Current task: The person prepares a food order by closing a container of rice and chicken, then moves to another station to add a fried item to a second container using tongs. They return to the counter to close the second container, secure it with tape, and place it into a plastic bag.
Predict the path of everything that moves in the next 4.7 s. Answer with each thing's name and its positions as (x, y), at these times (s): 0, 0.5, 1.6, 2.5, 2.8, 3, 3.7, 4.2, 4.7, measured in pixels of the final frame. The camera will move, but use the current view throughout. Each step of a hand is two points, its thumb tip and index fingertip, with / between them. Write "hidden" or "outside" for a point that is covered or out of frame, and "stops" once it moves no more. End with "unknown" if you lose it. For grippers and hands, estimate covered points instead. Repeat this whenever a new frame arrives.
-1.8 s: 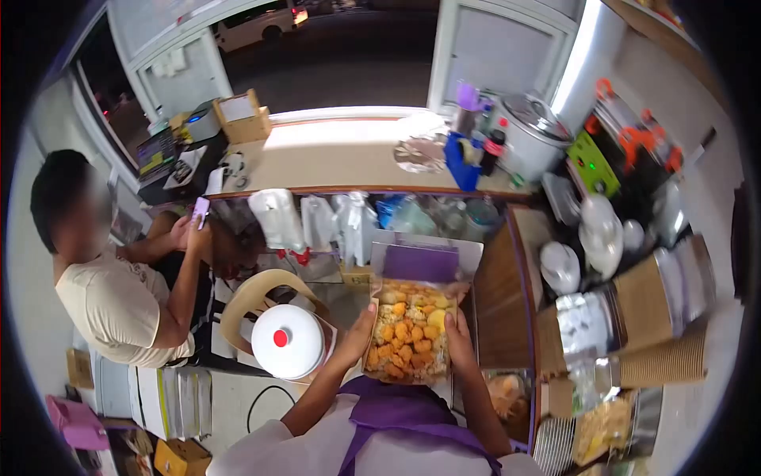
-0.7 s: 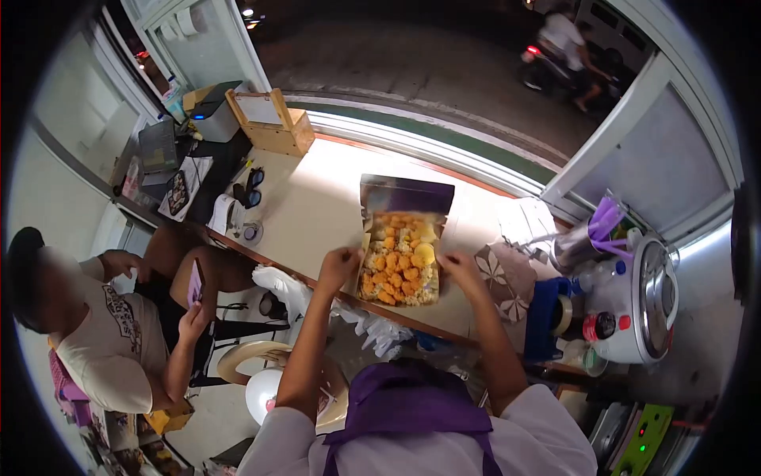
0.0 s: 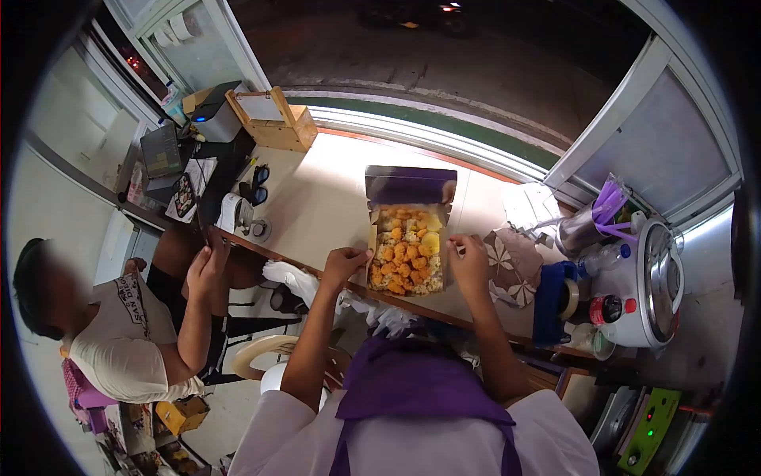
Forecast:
left hand: (370, 252)/(367, 257) (368, 251)/(365, 256) (371, 256)/(365, 260) (367, 256)/(364, 259) (367, 262)/(367, 268) (370, 265)/(364, 268) (367, 254)/(359, 219) (367, 281)/(381, 268) (379, 267)/(381, 248)
right hand: (446, 244)/(454, 239) (439, 254)/(447, 256) (440, 255)/(447, 259) (439, 255)/(448, 258) (442, 261)/(447, 263) (441, 264)/(447, 269) (438, 258)/(449, 233) (454, 262)/(450, 257) (444, 263)/(443, 243)

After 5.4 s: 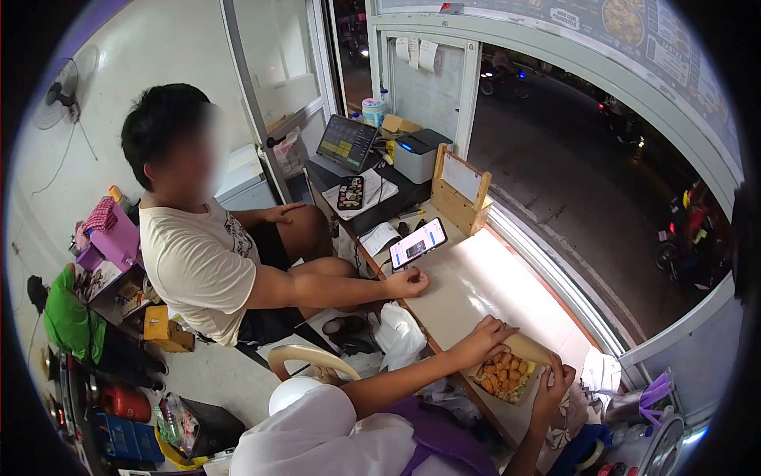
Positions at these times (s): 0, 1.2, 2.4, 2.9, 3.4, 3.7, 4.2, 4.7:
left hand: (507, 349)/(517, 329) (508, 333)/(513, 322) (476, 375)/(483, 368) (471, 378)/(479, 371) (472, 390)/(479, 374) (477, 389)/(472, 373) (473, 386)/(473, 376) (483, 391)/(505, 386)
right hand: (549, 372)/(553, 356) (552, 362)/(557, 352) (527, 405)/(531, 396) (521, 406)/(525, 402) (514, 408)/(524, 403) (505, 401)/(520, 401) (510, 403)/(518, 399) (508, 407)/(509, 398)

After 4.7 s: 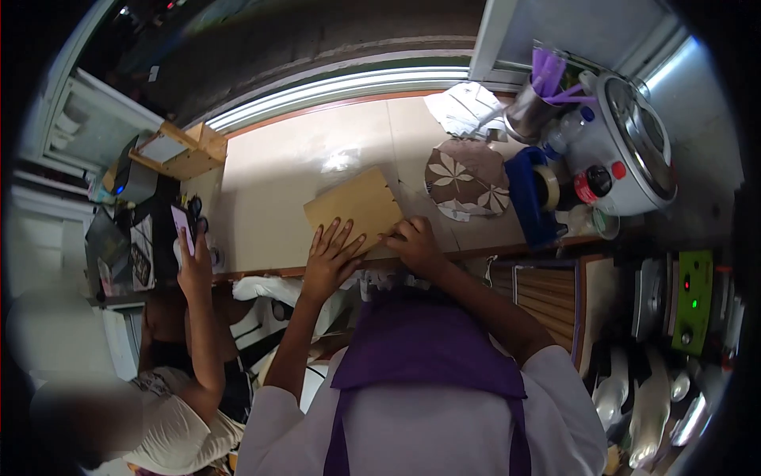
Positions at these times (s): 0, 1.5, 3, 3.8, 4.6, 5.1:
cardboard meal box of rice and chicken bites: (354, 212) (370, 201) (404, 204) (398, 205) (388, 210) (393, 210)
left hand: (357, 260)/(365, 236) (357, 250)/(372, 235) (398, 248)/(402, 222) (403, 249)/(407, 232) (407, 254)/(401, 233) (372, 229)/(361, 210)
right hand: (395, 246)/(384, 239) (493, 225)/(494, 219) (409, 243)/(407, 254) (410, 247)/(411, 251) (413, 180)/(415, 176) (410, 172)/(407, 164)

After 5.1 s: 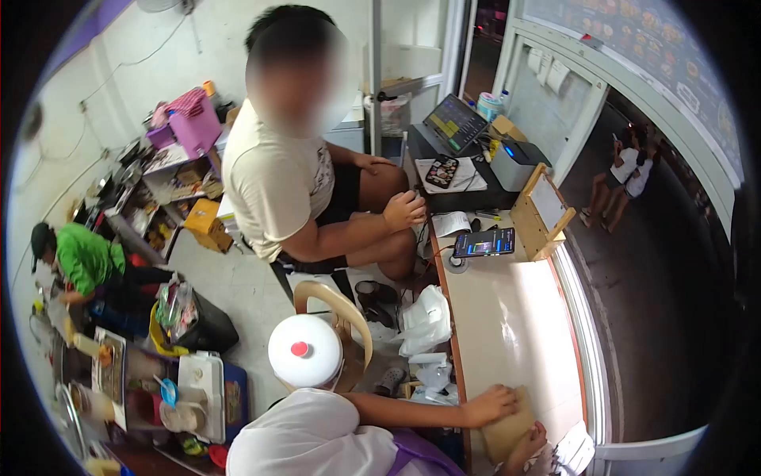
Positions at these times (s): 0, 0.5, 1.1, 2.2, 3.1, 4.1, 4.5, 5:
metal tongs: hidden hidden hidden hidden (98, 374) (100, 346) (101, 357) (99, 361)
left hand: (500, 416)/(516, 407) (355, 433)/(354, 426) (316, 473)/(319, 470) (263, 460)/(263, 455) outside outside outside outside
right hand: (531, 428)/(536, 424) (500, 403)/(522, 383) (438, 407)/(463, 383) (198, 414)/(206, 418) (107, 378)/(104, 373) (100, 344)/(105, 339) (101, 353)/(107, 351) (100, 356)/(103, 355)

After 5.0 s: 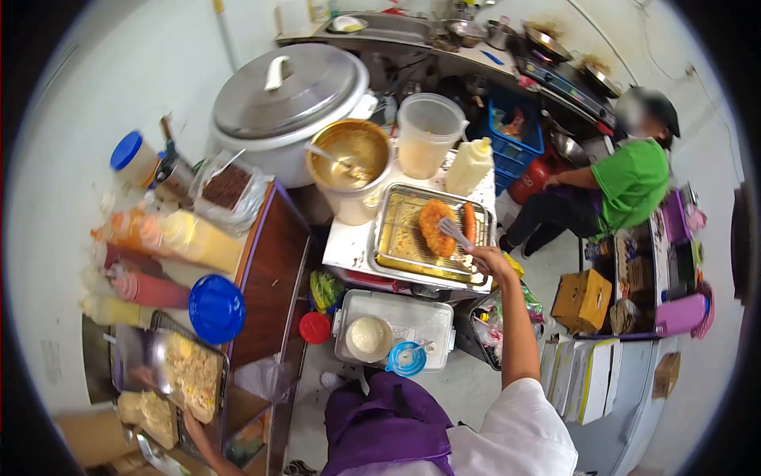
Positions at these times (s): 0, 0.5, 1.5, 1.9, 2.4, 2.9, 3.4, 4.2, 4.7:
foil-lined cardboard meal box of fried rice: (190, 374) (179, 383) (175, 389) (172, 387) (174, 387) (178, 392) (177, 392) (187, 385) (186, 384)
metal tongs: (458, 236) (259, 342) (190, 369) (176, 363) (188, 393) (189, 360) (187, 373) (189, 359) (417, 240)
breaded fried cutlet: (438, 227) (232, 339) (191, 385) (166, 363) (178, 376) (187, 375) (187, 386) outside outside
right hand: (469, 248)/(472, 258) (287, 358)/(290, 362) (203, 377)/(214, 374) (188, 377)/(192, 364) (209, 404)/(192, 386) (194, 365)/(209, 354) (195, 370)/(207, 368) (201, 379)/(212, 354) (410, 257)/(427, 253)

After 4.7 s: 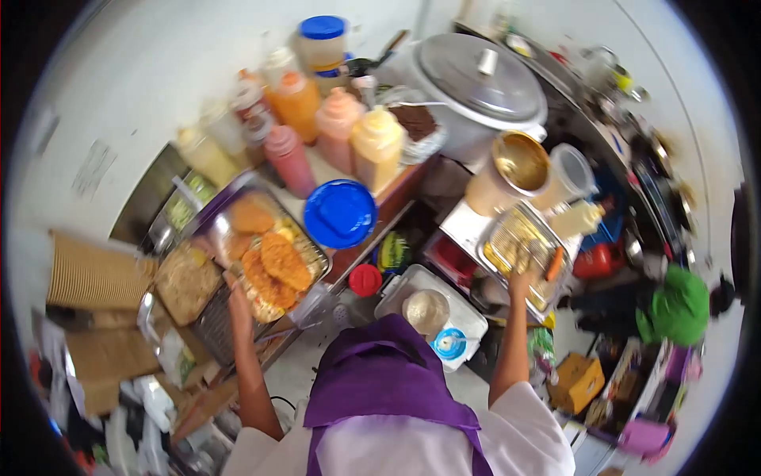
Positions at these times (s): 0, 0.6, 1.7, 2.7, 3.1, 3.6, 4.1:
foil-lined cardboard meal box of fried rice: (274, 269) (277, 260) outside stops
left hand: (236, 281)/(250, 280) (251, 280)/(261, 273) outside outside outside outside outside
right hand: (513, 262)/(523, 266) (302, 240)/(308, 236) outside outside outside outside outside

